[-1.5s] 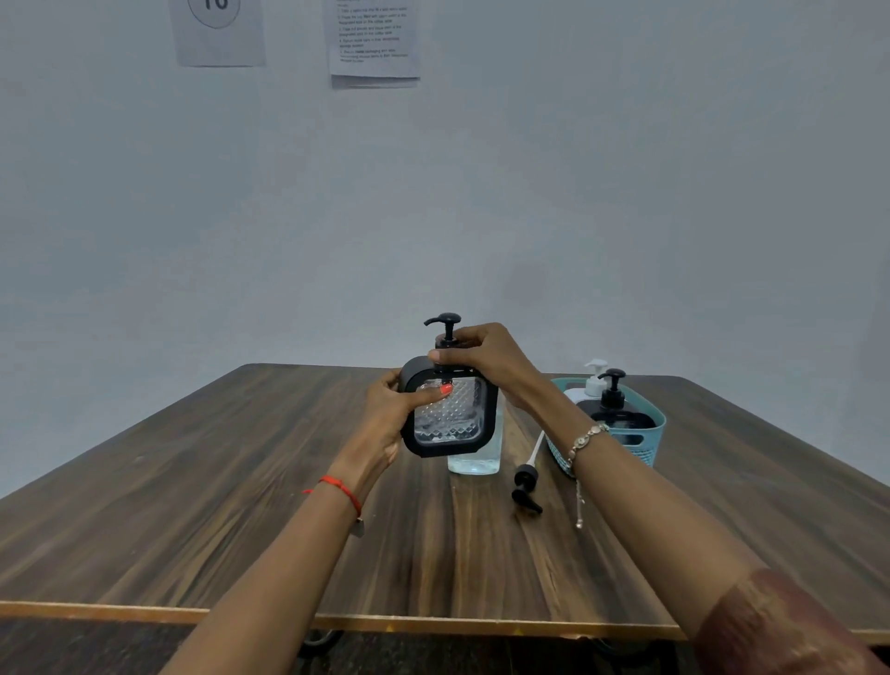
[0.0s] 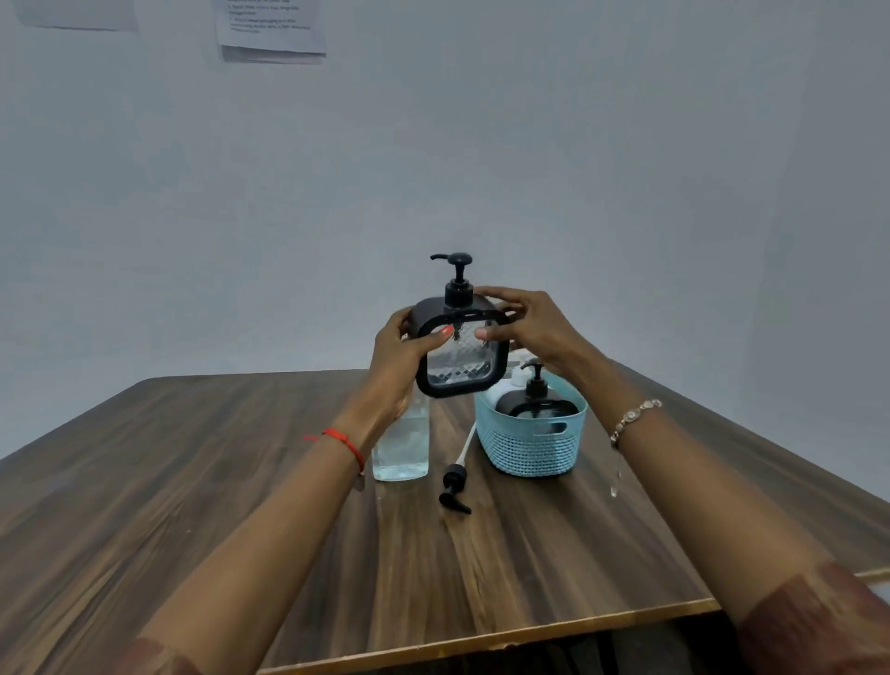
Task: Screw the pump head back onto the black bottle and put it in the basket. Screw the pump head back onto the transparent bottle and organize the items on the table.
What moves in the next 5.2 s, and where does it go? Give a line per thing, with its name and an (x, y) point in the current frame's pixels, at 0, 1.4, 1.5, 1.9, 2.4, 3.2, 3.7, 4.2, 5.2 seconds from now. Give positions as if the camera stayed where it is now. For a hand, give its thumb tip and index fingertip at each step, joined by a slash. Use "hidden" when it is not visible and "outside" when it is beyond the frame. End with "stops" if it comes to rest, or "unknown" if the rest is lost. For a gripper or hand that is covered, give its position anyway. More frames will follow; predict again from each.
black square pump bottle with clear textured front: (460, 345) (512, 368) (510, 370) (504, 376) (508, 376) (491, 377) stops
tall transparent bottle: (402, 438) (402, 438) (402, 438) (402, 438) (402, 438) (402, 438) (402, 438) (399, 413) (398, 412)
black pump head with long tube: (455, 480) (455, 480) (455, 480) (455, 480) (455, 480) (455, 493) (491, 247) (458, 205) (399, 328)
left hand: (449, 331)/(432, 306) (501, 367)/(498, 362) (499, 371)/(495, 371) (489, 374)/(488, 381) (493, 380)/(490, 390) (389, 444)/(395, 448) (399, 407)/(384, 406) (421, 389)/(402, 364) (413, 388)/(379, 366)
right hand: (476, 341)/(473, 291) (533, 368)/(528, 347) (539, 374)/(529, 356) (541, 376)/(541, 381) (553, 366)/(540, 360) (449, 489)/(433, 479) (471, 255)/(473, 243) (442, 209)/(440, 199) (381, 340)/(390, 334)

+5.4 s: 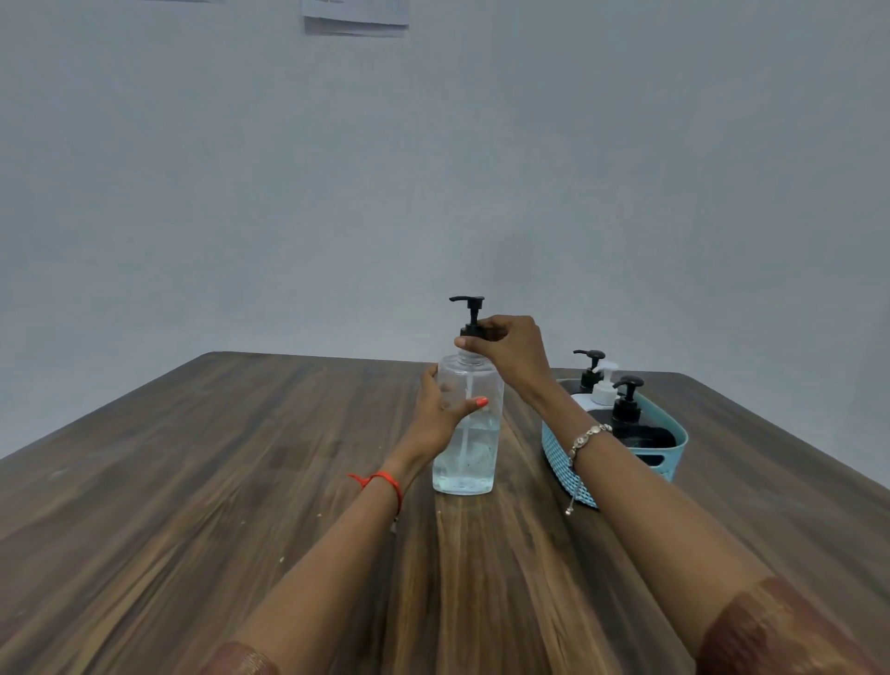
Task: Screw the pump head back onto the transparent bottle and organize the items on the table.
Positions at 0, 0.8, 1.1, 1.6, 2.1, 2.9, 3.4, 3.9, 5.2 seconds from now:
tall transparent bottle: (467, 422) (468, 423) (468, 424) (469, 423) (468, 422) (468, 422) (467, 424) (467, 422) (636, 293)
black pump head with long tube: (473, 328) (473, 336) (474, 335) (472, 336) (473, 333) (474, 333) (474, 336) (472, 336) (649, 221)
left hand: (485, 396)/(446, 365) (484, 398)/(445, 368) (486, 397)/(447, 367) (486, 397)/(445, 367) (487, 397)/(443, 366) (487, 397)/(450, 367) (487, 397)/(447, 366) (463, 419)/(443, 377) (608, 299)/(608, 299)
right hand: (457, 341)/(465, 330) (501, 336)/(494, 338) (458, 350)/(466, 333) (465, 339)/(469, 336) (455, 342)/(463, 337) (451, 342)/(459, 337) (452, 343)/(457, 341) (468, 414)/(497, 369) (650, 305)/(658, 277)

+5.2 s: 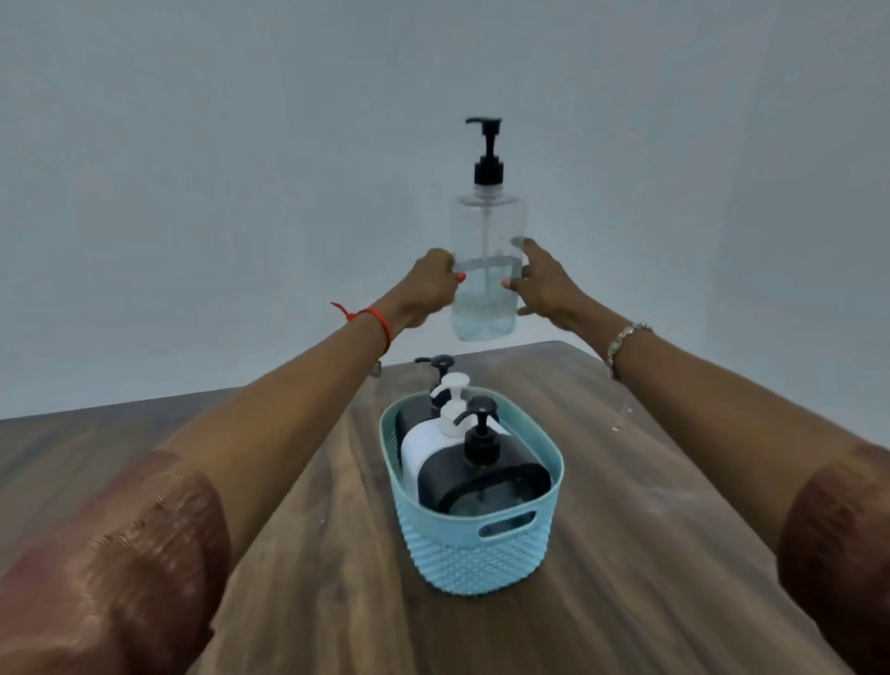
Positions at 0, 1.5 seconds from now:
tall transparent bottle: (487, 266) (481, 306)
black pump head with long tube: (488, 167) (480, 253)
left hand: (453, 278)/(450, 280) (404, 389)/(416, 403)
right hand: (505, 280)/(510, 242) (515, 382)/(492, 403)

